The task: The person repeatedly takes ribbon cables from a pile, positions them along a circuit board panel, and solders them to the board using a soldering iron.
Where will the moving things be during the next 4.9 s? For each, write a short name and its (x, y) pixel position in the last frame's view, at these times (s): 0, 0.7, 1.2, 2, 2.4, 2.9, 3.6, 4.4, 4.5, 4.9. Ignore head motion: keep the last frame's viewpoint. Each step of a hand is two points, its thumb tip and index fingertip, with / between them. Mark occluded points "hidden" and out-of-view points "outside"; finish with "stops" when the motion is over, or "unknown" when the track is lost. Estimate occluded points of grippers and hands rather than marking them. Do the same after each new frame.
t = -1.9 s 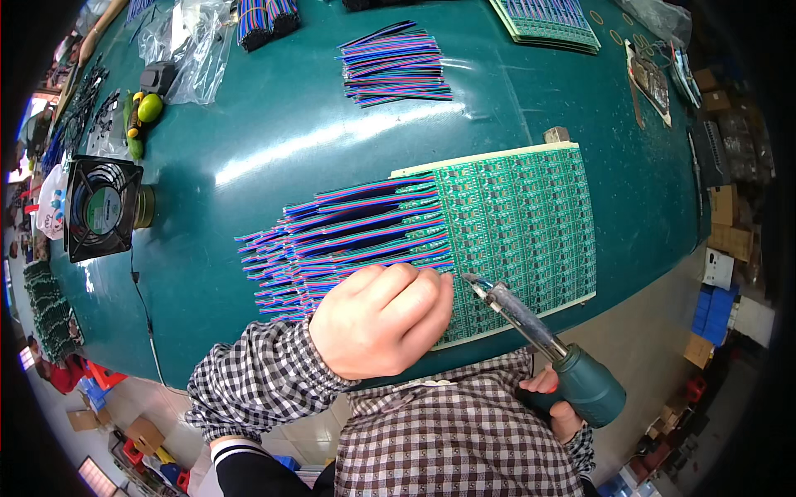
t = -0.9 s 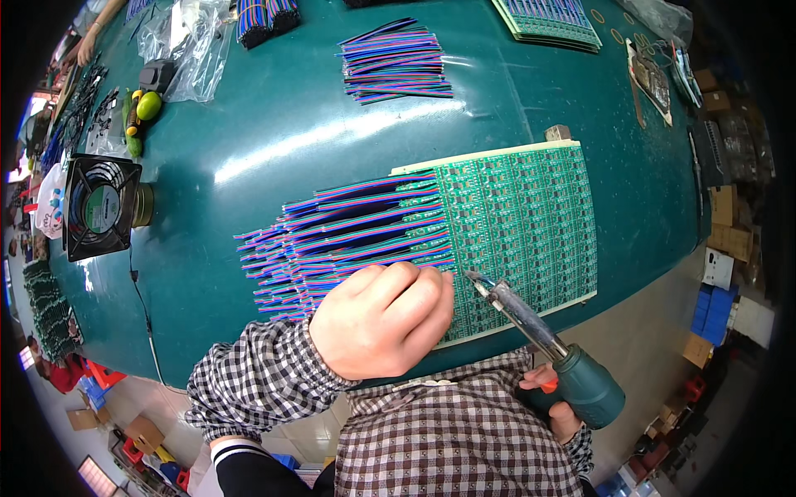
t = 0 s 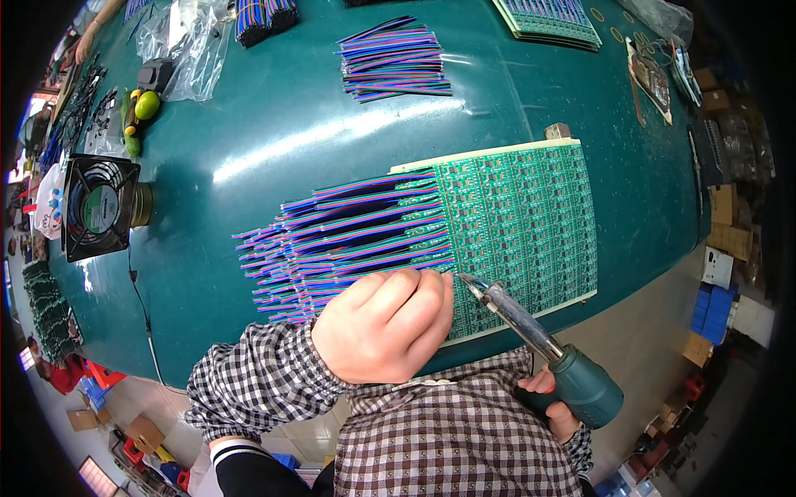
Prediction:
green soldering gun: (563, 362) (593, 347) (641, 287) (636, 297) (631, 302) (611, 314) (569, 363) stops
multicolored ribbon cable: (450, 273) (448, 269) (397, 270) stops
multicolored ribbon cable: hidden hidden (433, 92) (437, 108) (431, 121) (455, 284) (451, 280) (452, 283) (451, 282) hidden
left hand: (415, 312)/(443, 281) (415, 310)/(444, 276) (409, 114)/(421, 98) (424, 111)/(417, 100) (416, 118)/(411, 107) (424, 319)/(452, 287) stops
right hand: (539, 410)/(547, 367) (586, 397)/(559, 358) (654, 320)/(616, 296) (644, 333)/(606, 305) (639, 340)/(600, 311) (617, 358)/(581, 320) (546, 412)/(554, 361) (535, 415)/(547, 367) (542, 414)/(549, 364) (542, 413)/(553, 366)

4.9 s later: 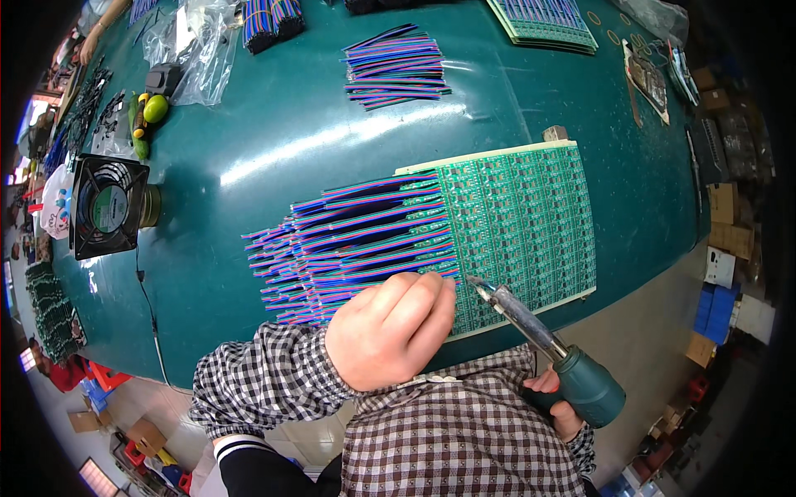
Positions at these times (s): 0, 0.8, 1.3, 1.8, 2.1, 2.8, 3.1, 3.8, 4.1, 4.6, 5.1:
green soldering gun: (568, 363) (564, 362) (570, 363) (568, 364) (567, 365) (569, 367) (567, 367) (564, 368) (568, 369) (599, 336) (623, 307)
multicolored ribbon cable: hidden hidden (453, 277) (454, 277) (454, 278) (451, 277) (451, 278) (451, 278) (450, 279) (431, 277) (403, 277)
right hand: (544, 409)/(554, 364) (539, 412)/(547, 370) (543, 413)/(551, 366) (542, 412)/(550, 367) (540, 414)/(548, 368) (526, 416)/(545, 374) (543, 415)/(549, 371) (542, 415)/(546, 372) (540, 417)/(547, 374) (598, 388)/(569, 351) (628, 347)/(592, 314)

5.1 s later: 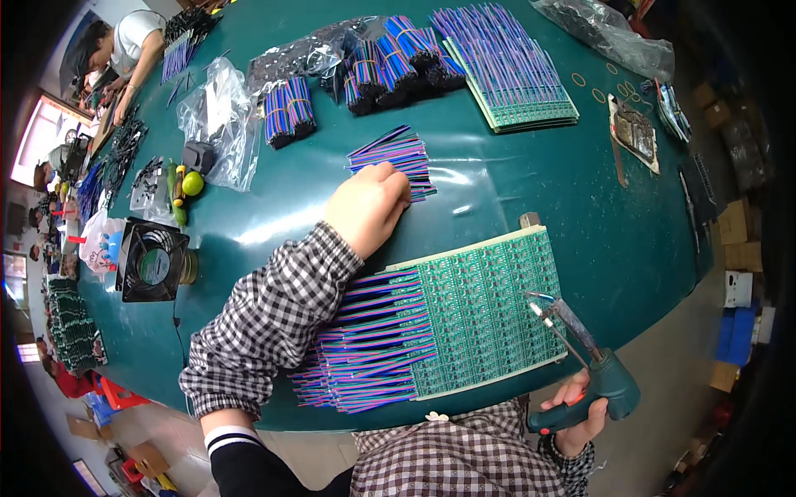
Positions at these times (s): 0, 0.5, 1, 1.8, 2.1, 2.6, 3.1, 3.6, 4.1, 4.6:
green soldering gun: (602, 364) (595, 359) (591, 366) (571, 404) (557, 418) (543, 419) (548, 420) (547, 420) stops
multicolored ribbon cable: (417, 200) (418, 204) (404, 202) (440, 352) stops
left hand: (402, 203)/(402, 197) (405, 207)/(401, 199) (389, 201)/(386, 192) (416, 390)/(433, 357) stops
right hand: (605, 400)/(574, 372) (599, 394)/(569, 369) (594, 403)/(567, 377) (565, 449)/(544, 416) (532, 460)/(539, 423) (516, 460)/(532, 423) (519, 461)/(537, 422) (519, 462)/(536, 423) (518, 463)/(533, 425) (512, 464)/(525, 429)

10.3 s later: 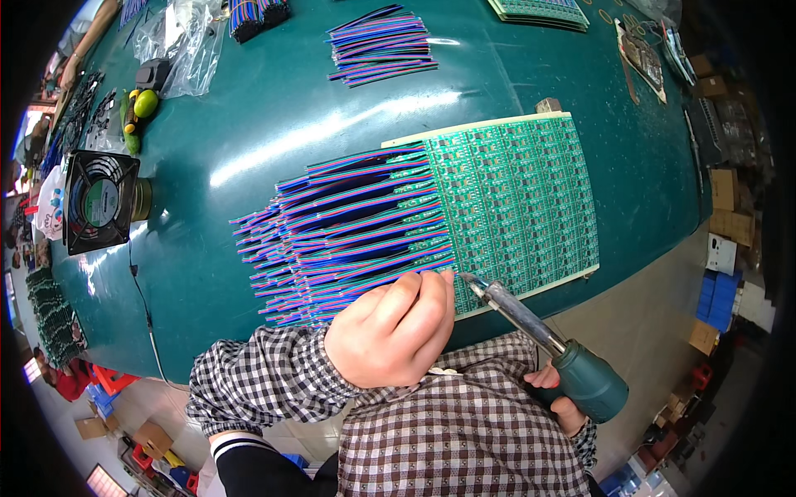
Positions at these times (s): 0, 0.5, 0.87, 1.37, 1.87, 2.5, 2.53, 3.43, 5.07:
green soldering gun: (567, 357) (573, 358) (612, 332) (702, 123) (684, 201) (673, 241) (672, 243) (596, 347) (574, 361)
multicolored ribbon cable: (448, 267) (446, 269) (436, 269) (412, 278) (399, 271) stops
multicolored ribbon cable: hidden hidden hidden hidden (411, 71) (421, 95) (422, 93) (452, 280) hidden
left hand: (419, 310)/(447, 277) (417, 314)/(444, 281) (422, 314)/(445, 276) (406, 316)/(432, 283) (381, 110)/(394, 90) (393, 112)/(394, 99) (387, 110)/(392, 97) (433, 313)/(449, 287) unknown
right hand: (544, 408)/(552, 359) (548, 406)/(557, 357) (602, 381)/(584, 336) (698, 127)/(692, 125) (691, 225)/(666, 205) (682, 269)/(649, 242) (682, 274)/(649, 245) (592, 406)/(563, 361) (547, 415)/(557, 364)

